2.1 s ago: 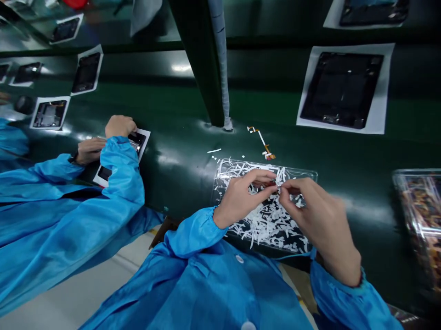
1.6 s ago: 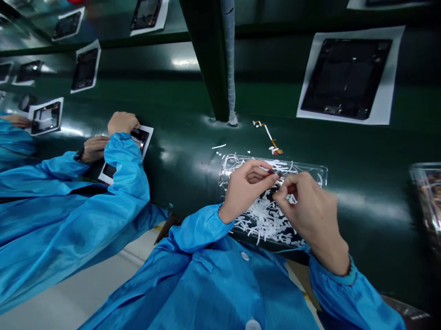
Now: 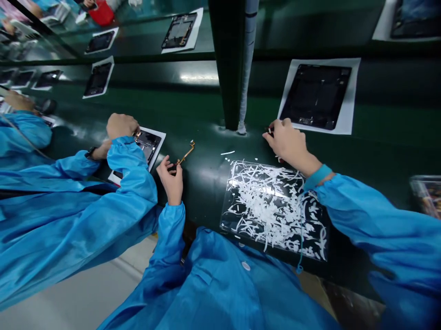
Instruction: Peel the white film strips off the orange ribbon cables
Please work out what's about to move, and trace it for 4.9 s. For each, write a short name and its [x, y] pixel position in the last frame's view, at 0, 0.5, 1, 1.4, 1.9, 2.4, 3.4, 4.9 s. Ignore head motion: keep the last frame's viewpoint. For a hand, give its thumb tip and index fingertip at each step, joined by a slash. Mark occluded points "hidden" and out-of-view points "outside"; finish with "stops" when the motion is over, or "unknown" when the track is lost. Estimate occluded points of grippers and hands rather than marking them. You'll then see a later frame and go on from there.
orange ribbon cable: [271, 131] [270, 173] [294, 178] [281, 181] [288, 178] [280, 180] [285, 182] [279, 186]
left hand: [179, 167]/[169, 157] [264, 181]/[263, 164] [283, 183]/[286, 180] [277, 181]/[280, 176] [274, 182]/[275, 178] [277, 180]/[278, 178] [265, 181]/[265, 179] [272, 180]/[264, 178]
right hand: [264, 135]/[270, 130] [273, 169]/[265, 171] [294, 180]/[286, 180] [283, 187]/[278, 185] [289, 181]/[287, 182] [281, 186]/[278, 186] [289, 187]/[287, 190] [283, 189]/[281, 190]

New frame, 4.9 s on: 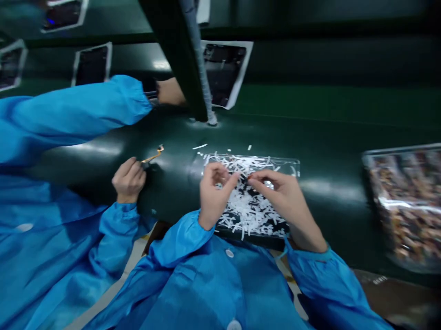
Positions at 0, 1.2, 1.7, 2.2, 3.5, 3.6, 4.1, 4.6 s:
orange ribbon cable: [244, 180] [259, 180] [258, 192] [252, 180] [251, 177] stops
left hand: [238, 174]/[231, 172] [237, 179]/[239, 181] [255, 196]/[258, 191] [250, 183]/[250, 181] [247, 179]/[249, 181] [247, 179]/[252, 183] stops
right hand: [250, 181]/[248, 181] [274, 185]/[270, 182] [257, 201]/[254, 168] [256, 189]/[253, 165] [255, 192]/[255, 194] [256, 193]/[256, 192] [253, 189]/[252, 178] [253, 184]/[253, 179]

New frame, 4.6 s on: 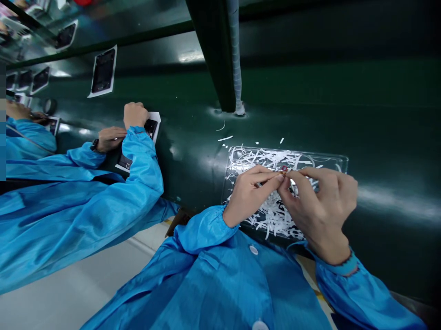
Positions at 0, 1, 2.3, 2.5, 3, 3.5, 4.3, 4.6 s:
orange ribbon cable: [285, 172] [270, 176] [190, 149] stops
clear plastic scrap tray: [285, 195] [285, 195] [275, 193] [276, 196] outside outside outside outside
pile of white film strips: [277, 202] [277, 202] [272, 192] [273, 195] outside outside outside outside
left hand: [283, 178]/[289, 179] [264, 182]/[267, 187] [224, 191]/[227, 178] [226, 191]/[229, 175] [365, 324]/[376, 281] [376, 301]/[370, 287] [330, 287]/[331, 281] [344, 314]/[357, 309]
right hand: [286, 181]/[287, 175] [277, 191]/[270, 177] [332, 214]/[334, 212] [343, 217]/[340, 215] outside outside outside unknown

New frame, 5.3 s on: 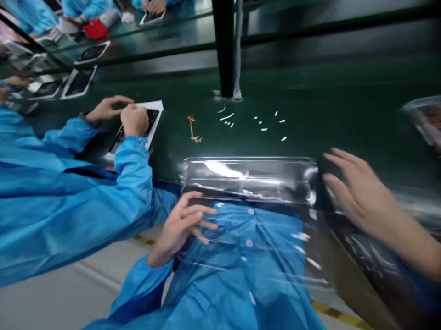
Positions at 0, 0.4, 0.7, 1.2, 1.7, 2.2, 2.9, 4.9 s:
clear plastic scrap tray: [248, 215] [214, 253] [223, 238] [220, 230] [214, 235] [207, 227] [206, 234] hidden
left hand: [206, 217]/[201, 199] [167, 260]/[169, 249] [185, 230]/[187, 218] [188, 211]/[190, 203] [185, 224]/[186, 214] [173, 228]/[174, 216] [171, 237]/[170, 225] [316, 215]/[333, 215]

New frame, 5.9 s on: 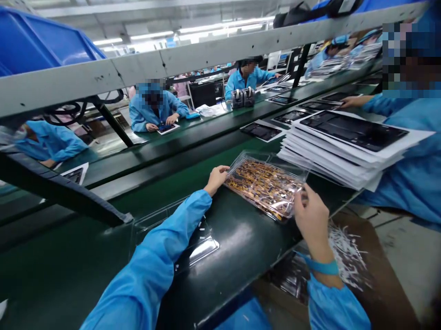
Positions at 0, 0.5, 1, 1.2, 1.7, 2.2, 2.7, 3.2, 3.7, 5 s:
clear plastic scrap tray: [176, 238] [176, 238] [176, 238] [176, 238] [176, 238] [176, 238] [176, 238] [176, 238] [165, 244] [179, 258]
clear plastic tray cover: [265, 183] [283, 225] [306, 275] [306, 275] [306, 275] [306, 275] [306, 275] [306, 275] hidden hidden
bunch of orange ribbon cables: hidden hidden hidden hidden hidden [259, 185] [259, 176] [246, 174] [174, 179] [172, 195]
left hand: [232, 167]/[230, 165] [232, 182]/[236, 180] [244, 199]/[249, 192] [244, 198]/[248, 194] [243, 197]/[247, 198] [255, 179]/[252, 183] [254, 175]/[244, 175] [242, 170]/[235, 175] [170, 174]/[164, 179] [161, 195]/[163, 202]

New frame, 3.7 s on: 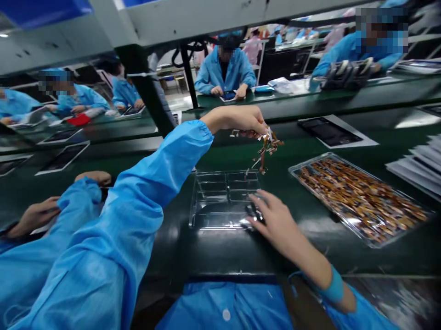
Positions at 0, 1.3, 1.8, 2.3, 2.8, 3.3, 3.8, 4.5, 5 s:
clear plastic scrap tray: [227, 200] [231, 216] stops
bunch of orange ribbon cables: [263, 145] [237, 162] [231, 176] [237, 175] [223, 175] stops
orange ribbon cable: hidden [253, 165] [255, 167] [254, 172] [240, 186] [232, 196] [234, 197] [232, 201] [225, 205]
left hand: [266, 137]/[256, 141] [231, 158]/[229, 165] [218, 172]/[221, 166] [237, 177]/[240, 175] [237, 183]/[239, 180] [230, 197]/[231, 192] [218, 206]/[222, 203] [225, 203]/[227, 198] [220, 202]/[224, 201]
right hand: [252, 215]/[254, 198] [251, 164]/[254, 167] [252, 167]/[254, 166] [252, 171]/[253, 172] [240, 185]/[241, 187] [235, 201]/[233, 199] [235, 199]/[234, 201] [229, 200]/[232, 201] unknown

